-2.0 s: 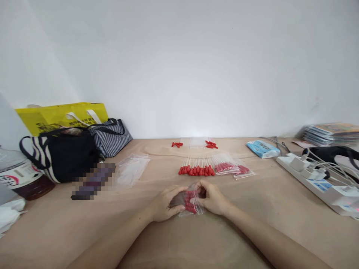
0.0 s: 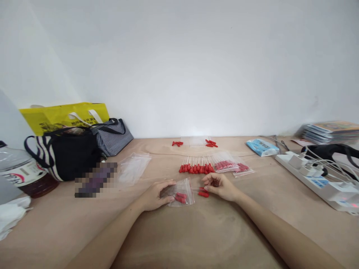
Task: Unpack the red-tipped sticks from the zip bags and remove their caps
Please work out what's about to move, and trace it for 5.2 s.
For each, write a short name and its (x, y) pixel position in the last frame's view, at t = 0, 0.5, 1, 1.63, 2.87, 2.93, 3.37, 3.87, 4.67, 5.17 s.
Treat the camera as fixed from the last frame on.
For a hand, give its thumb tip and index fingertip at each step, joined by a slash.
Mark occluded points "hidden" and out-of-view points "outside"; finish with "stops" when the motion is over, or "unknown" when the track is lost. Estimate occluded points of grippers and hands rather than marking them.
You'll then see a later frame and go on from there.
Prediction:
bunch of red-capped droppers: (203, 191) (208, 189) (211, 175) (189, 179) (173, 169) (173, 170) (171, 167) (177, 167) stops
bunch of red-capped droppers: (181, 198) (181, 198) (181, 198) (181, 198) (181, 198) (181, 198) (181, 198) (181, 198) (181, 198) (188, 196)
left hand: (174, 199)/(177, 184) (173, 199)/(177, 185) (184, 179)/(185, 177) (185, 171)/(188, 172) (177, 160)/(176, 161) (176, 164)/(175, 164) (171, 163)/(169, 163) (178, 159)/(176, 158) (176, 197)/(178, 185) (184, 198)/(187, 186)
right hand: (203, 189)/(203, 183) (207, 194)/(201, 188) (203, 179)/(202, 183) (185, 183)/(186, 189) (198, 189)/(200, 188) (198, 189)/(199, 188) (197, 191)/(198, 190) (196, 193)/(197, 193) (192, 194)/(188, 195) (190, 207)/(191, 200)

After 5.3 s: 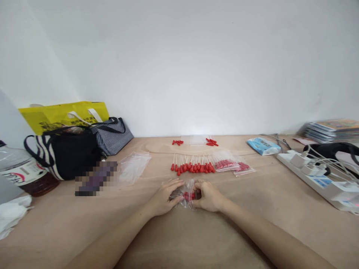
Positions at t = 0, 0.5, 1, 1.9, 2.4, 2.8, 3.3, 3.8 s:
bunch of red-capped droppers: (189, 196) (198, 186) (216, 180) (177, 168) (175, 166) stops
left hand: (183, 198)/(187, 184) (183, 200)/(186, 184) (183, 201)/(186, 184) (182, 165)/(181, 165) (183, 163)/(182, 164) (181, 161)/(179, 160) (185, 186)/(189, 179) (181, 190)/(178, 188)
right hand: (191, 205)/(193, 199) (199, 195)/(199, 189) (216, 181)/(216, 179) (202, 195)/(195, 188) (205, 189)/(200, 183) (205, 189)/(199, 183) (197, 205)/(190, 194) (214, 180)/(207, 175)

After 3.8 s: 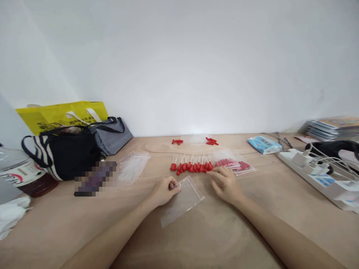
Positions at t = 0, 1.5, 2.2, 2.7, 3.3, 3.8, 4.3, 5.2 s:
clear zip bag: (182, 201) (130, 173) stops
clear zip bag: (225, 159) (196, 192) (184, 199) stops
bunch of red-capped droppers: hidden (202, 181) (191, 194) (190, 197) stops
left hand: (180, 189)/(177, 188) (169, 182)/(171, 180) (188, 191)/(195, 186) (196, 187)/(196, 190) (193, 187)/(195, 191) (191, 186)/(194, 190) (194, 186)/(193, 193) (195, 186)/(194, 191)
right hand: (214, 180)/(207, 174) (205, 173)/(209, 179) (197, 197)/(200, 186) (193, 197)/(202, 184) (198, 190)/(199, 188) (201, 195)/(199, 199) (200, 199)/(199, 202) (200, 191)/(195, 193)

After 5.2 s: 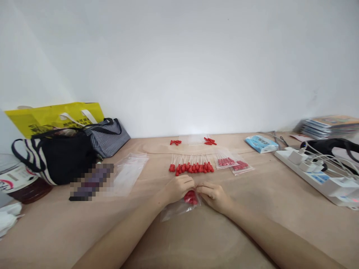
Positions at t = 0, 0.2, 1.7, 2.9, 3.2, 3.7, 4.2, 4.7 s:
clear zip bag: (182, 203) (182, 202) (190, 198) (191, 198) stops
bunch of red-capped droppers: (190, 199) (190, 197) (192, 198) (195, 196) (200, 194) (206, 191) (226, 174) (228, 160)
left hand: (194, 187)/(194, 192) (193, 185)/(194, 190) (188, 210)/(195, 189) (189, 204)/(193, 182) (190, 205)/(194, 185) stops
right hand: (200, 192)/(195, 194) (201, 190)/(198, 195) (198, 195)/(196, 193) (202, 207)/(201, 196) (203, 205)/(201, 197) (203, 200)/(201, 190) (225, 171)/(227, 169) (224, 157)/(228, 157)

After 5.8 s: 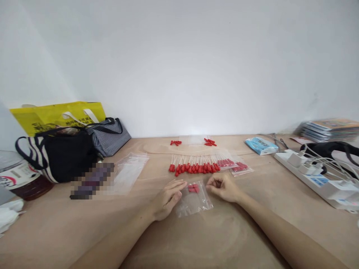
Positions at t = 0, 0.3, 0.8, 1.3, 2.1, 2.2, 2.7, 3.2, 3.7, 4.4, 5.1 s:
clear zip bag: (192, 200) (192, 200) (193, 199) (192, 199) (189, 201) (189, 201) (189, 201) (189, 201) (189, 201) (190, 201) (162, 182)
bunch of red-capped droppers: (193, 188) (194, 190) (200, 194) (210, 191) (209, 173) (203, 175) (172, 164) (170, 166) stops
left hand: (182, 193)/(188, 184) (187, 204)/(192, 187) (187, 204)/(192, 187) (186, 204)/(191, 186) (190, 181)/(192, 178) (195, 176)/(196, 175) (180, 160)/(177, 161) unknown
right hand: (207, 186)/(209, 188) (200, 190)/(199, 190) (202, 201)/(206, 194) (207, 198)/(208, 192) (210, 172)/(212, 173) (205, 176)/(207, 177) (204, 181)/(204, 184) (206, 181)/(206, 184) (205, 181)/(205, 185) (202, 193)/(203, 186) (216, 172)/(216, 171)

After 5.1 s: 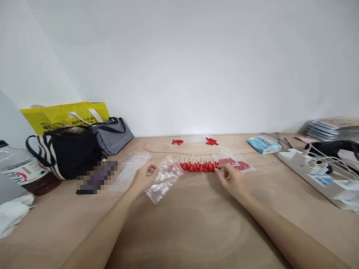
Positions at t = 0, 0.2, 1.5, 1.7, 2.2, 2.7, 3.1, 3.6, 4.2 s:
clear zip bag: (164, 180) (158, 180) (125, 180) stops
clear zip bag: (226, 158) (226, 161) (233, 154) (196, 172) (184, 195) stops
right hand: (217, 170)/(217, 170) (234, 162)/(235, 161) (241, 158)/(241, 159) (217, 179)/(217, 180) (208, 186)/(204, 185) (203, 192)/(203, 196) stops

